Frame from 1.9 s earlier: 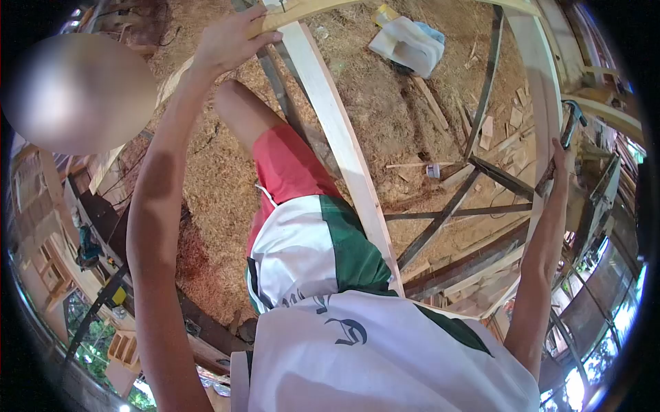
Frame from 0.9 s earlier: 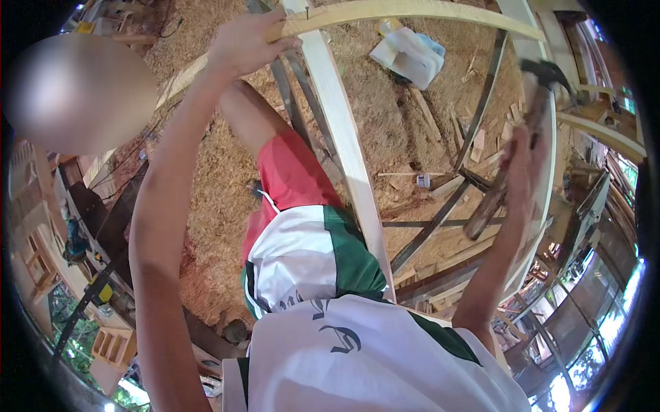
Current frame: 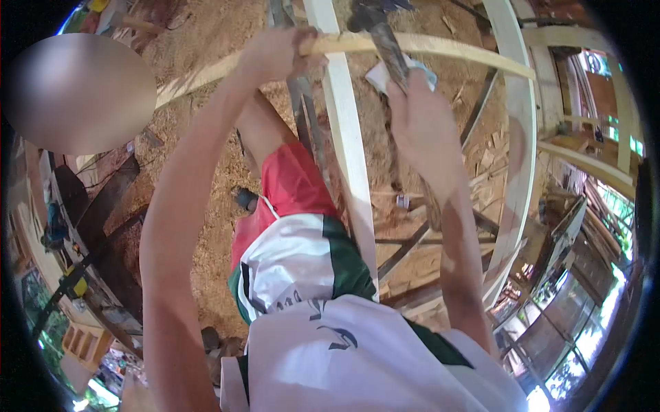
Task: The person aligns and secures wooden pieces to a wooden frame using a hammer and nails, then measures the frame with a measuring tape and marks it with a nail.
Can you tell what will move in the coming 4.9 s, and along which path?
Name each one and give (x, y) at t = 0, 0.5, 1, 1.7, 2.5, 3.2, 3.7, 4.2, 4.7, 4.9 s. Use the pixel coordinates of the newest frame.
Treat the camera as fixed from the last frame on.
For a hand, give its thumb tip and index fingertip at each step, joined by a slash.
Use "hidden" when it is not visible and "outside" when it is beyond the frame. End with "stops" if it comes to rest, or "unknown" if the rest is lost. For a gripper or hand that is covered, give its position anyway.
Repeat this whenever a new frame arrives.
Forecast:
claw hammer with wooden handle: (405, 95) (408, 117) (452, 162) (503, 211) (471, 164) (347, 220) (325, 214) (212, 295) (138, 262) (119, 283)
left hand: (325, 53)/(312, 31) (321, 59)/(308, 34) (317, 64)/(314, 42) (297, 52)/(300, 36) (302, 54)/(304, 34) (329, 60)/(323, 33) (328, 47)/(310, 25) (204, 92)/(195, 72) (207, 279)/(213, 279) (239, 300)/(242, 299)
right hand: (394, 91)/(410, 81) (379, 94)/(392, 95) (431, 148)/(433, 155) (463, 82)/(464, 89) (399, 83)/(412, 97) (335, 232)/(341, 228) (326, 239)/(327, 192) (286, 235)/(278, 199) (189, 226)/(188, 220) (157, 256)/(158, 243)

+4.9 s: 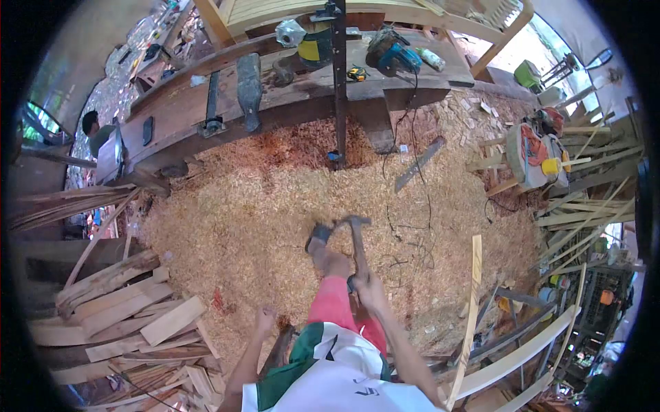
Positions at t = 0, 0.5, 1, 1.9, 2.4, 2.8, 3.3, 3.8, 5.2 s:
claw hammer with wooden handle: (360, 257) (298, 98) (298, 100) (321, 90) hidden hidden hidden hidden hidden
yellow and black tape measure: (357, 73) (357, 73) (368, 73) (369, 169) (400, 324) (404, 382) (419, 391) (442, 380) (449, 372)
left hand: (272, 310)/(271, 310) (274, 220)/(276, 223) (293, 152)/(296, 159) (372, 161)/(371, 172) (432, 336)/(427, 328) (412, 382)/(413, 369) (428, 397)/(424, 388) (444, 370)/(441, 363) (458, 354)/(449, 350)
right hand: (356, 282)/(361, 276) (295, 129)/(304, 127) (357, 72)/(359, 62) (367, 164)/(387, 161) (433, 363)/(431, 356) outside outside outside outside

